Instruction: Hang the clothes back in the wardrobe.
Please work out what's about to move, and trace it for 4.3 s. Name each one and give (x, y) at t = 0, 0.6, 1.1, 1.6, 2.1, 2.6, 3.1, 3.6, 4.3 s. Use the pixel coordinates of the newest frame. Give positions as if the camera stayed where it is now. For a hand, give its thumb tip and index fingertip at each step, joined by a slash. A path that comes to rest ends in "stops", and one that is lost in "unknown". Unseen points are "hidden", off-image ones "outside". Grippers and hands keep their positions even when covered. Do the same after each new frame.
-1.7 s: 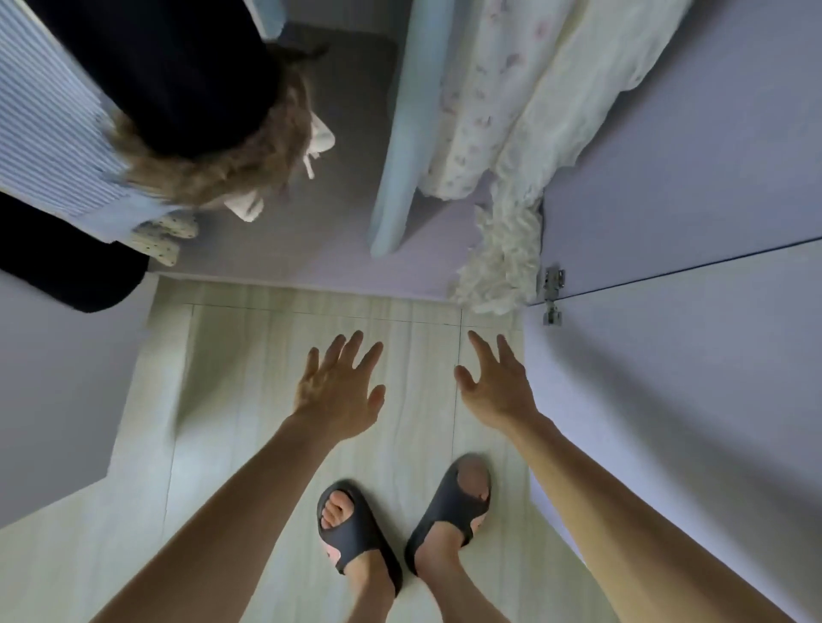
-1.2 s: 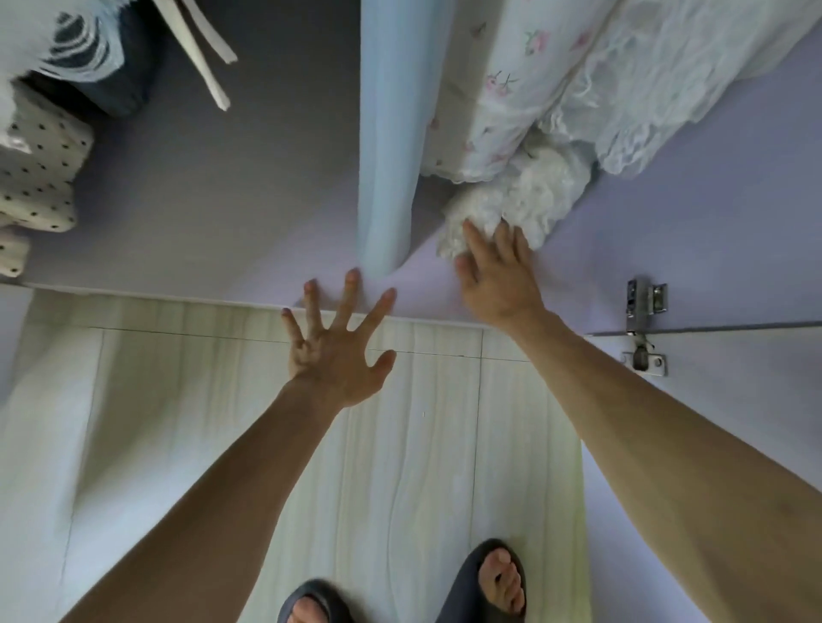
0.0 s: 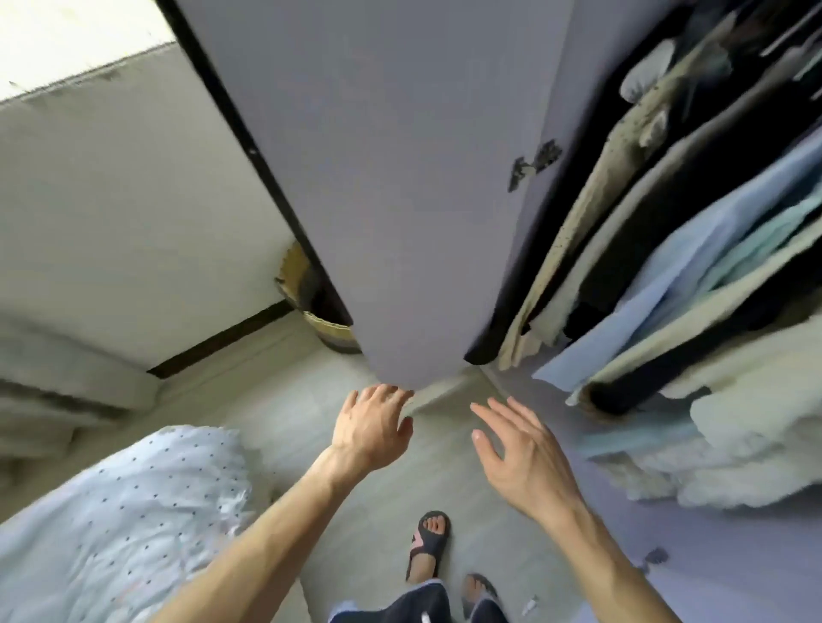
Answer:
white pleated skirt on white hanger: hidden outside outside outside outside hidden hidden outside (522, 580)
left hand: (410, 415)/(411, 384) outside outside outside outside unknown
right hand: (479, 432)/(475, 404) outside outside outside outside outside outside outside outside

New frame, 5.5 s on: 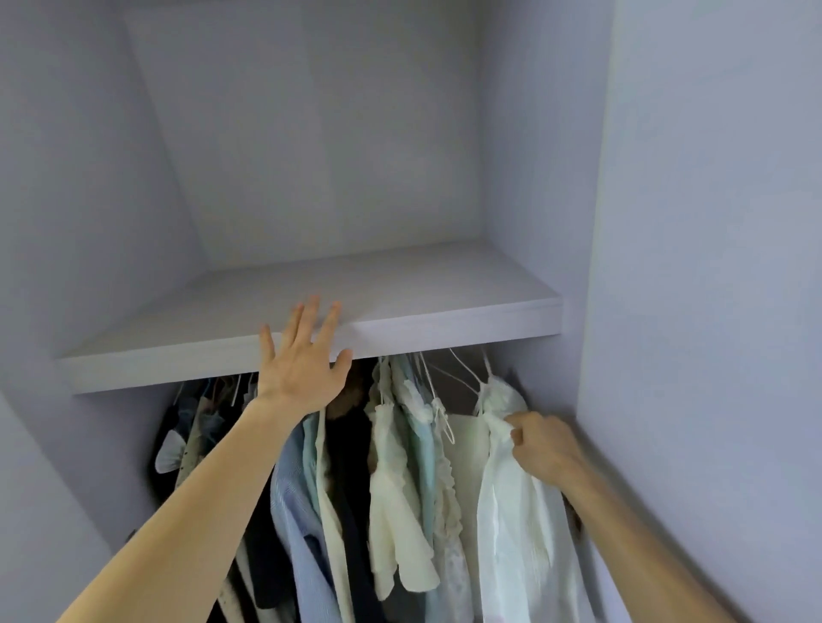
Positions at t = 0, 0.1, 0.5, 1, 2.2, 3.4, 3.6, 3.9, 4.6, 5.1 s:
white pleated skirt on white hanger: (524, 520) (518, 528) (506, 564) (488, 454) (429, 493) hidden hidden hidden hidden hidden
left hand: (348, 343)/(331, 296) (350, 345)/(333, 302) (359, 350)/(331, 308) stops
right hand: (518, 429)/(507, 422) (510, 443)/(492, 441) (525, 479)/(511, 468) (494, 396)/(484, 370) (406, 440)/(410, 399) unknown

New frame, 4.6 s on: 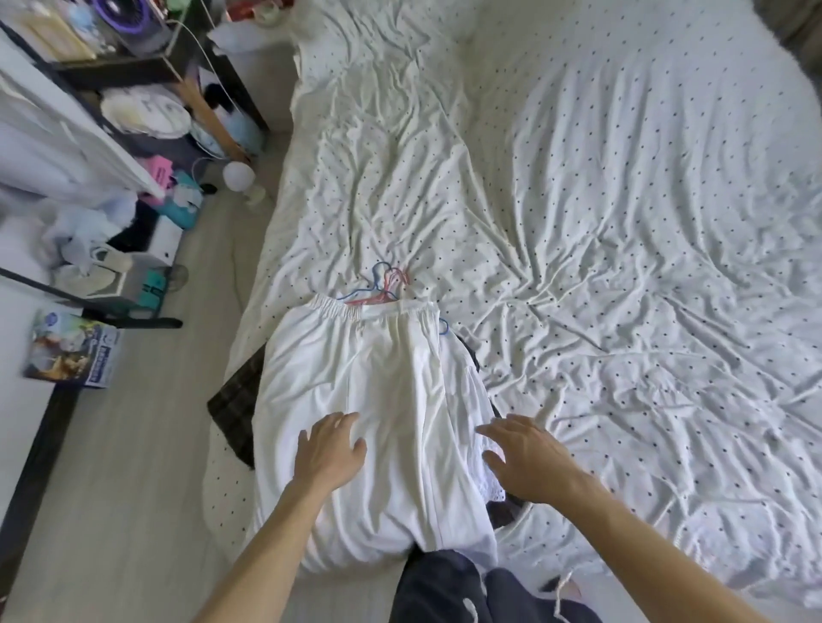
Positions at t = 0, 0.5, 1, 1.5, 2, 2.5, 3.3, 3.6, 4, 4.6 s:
long white skirt on blue hanger: (366, 430) (366, 430) (376, 422) (399, 412) (808, 549) outside outside outside outside outside
left hand: (360, 436)/(355, 411) (329, 313)/(320, 295) (335, 300)/(331, 301) (400, 274)/(382, 284) unknown
right hand: (485, 446)/(476, 419) (413, 399)/(416, 368) (419, 381)/(434, 363) (549, 322)/(559, 337) unknown

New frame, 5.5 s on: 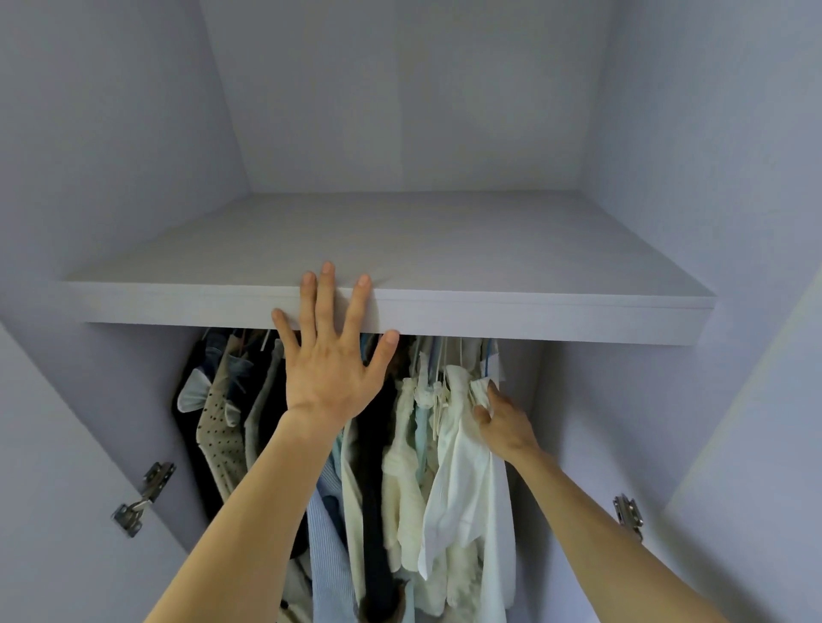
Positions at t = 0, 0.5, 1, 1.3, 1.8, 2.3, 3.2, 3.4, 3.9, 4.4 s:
long white skirt on blue hanger: (496, 514) (481, 546) stops
left hand: (390, 332)/(356, 275) (347, 467)/(333, 396) unknown
right hand: (480, 403)/(490, 380) (455, 474)/(465, 434) outside unknown

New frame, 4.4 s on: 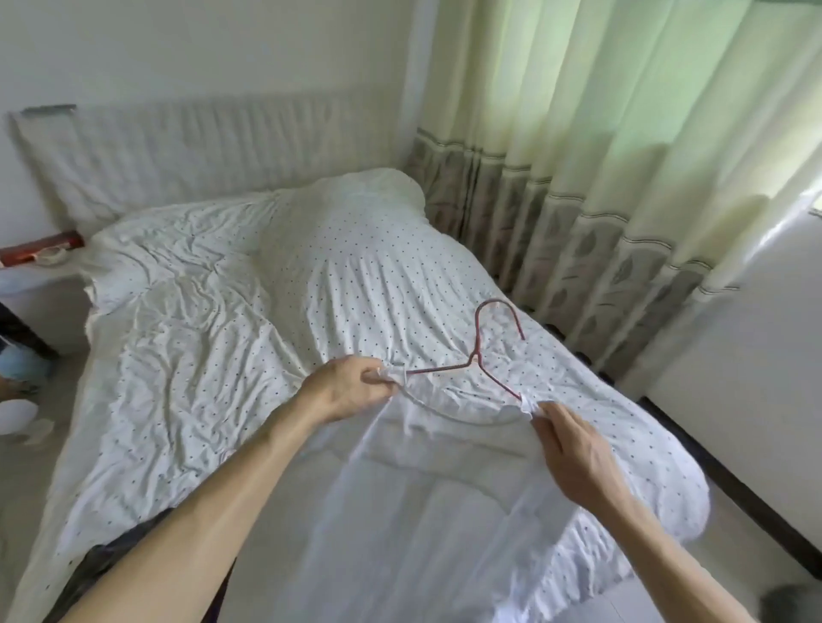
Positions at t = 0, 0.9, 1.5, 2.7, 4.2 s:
white ruffle-collar blouse on pink hanger: (405, 527) outside outside hidden hidden
left hand: (402, 380)/(365, 394) outside unknown
right hand: (535, 417)/(535, 424) outside unknown

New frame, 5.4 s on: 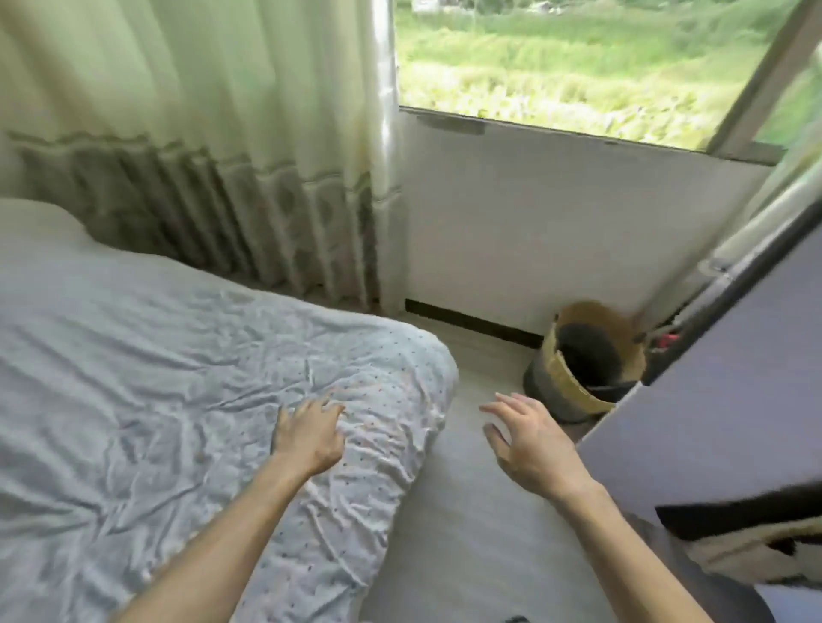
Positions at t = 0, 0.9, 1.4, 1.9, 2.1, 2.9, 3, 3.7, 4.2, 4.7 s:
brown plaid skirt and jacket set on hangers: hidden outside outside outside outside outside outside (478, 461) (541, 449) (590, 548)
left hand: (341, 428)/(343, 405) outside outside outside outside outside outside (467, 362)/(450, 377) (647, 369)/(646, 384) (796, 502)/(787, 509)
right hand: (483, 419)/(478, 398) outside outside outside outside outside/(65, 600) (124, 552)/(154, 568) (552, 399)/(541, 398) (661, 447)/(694, 442) (660, 548)/(664, 560)

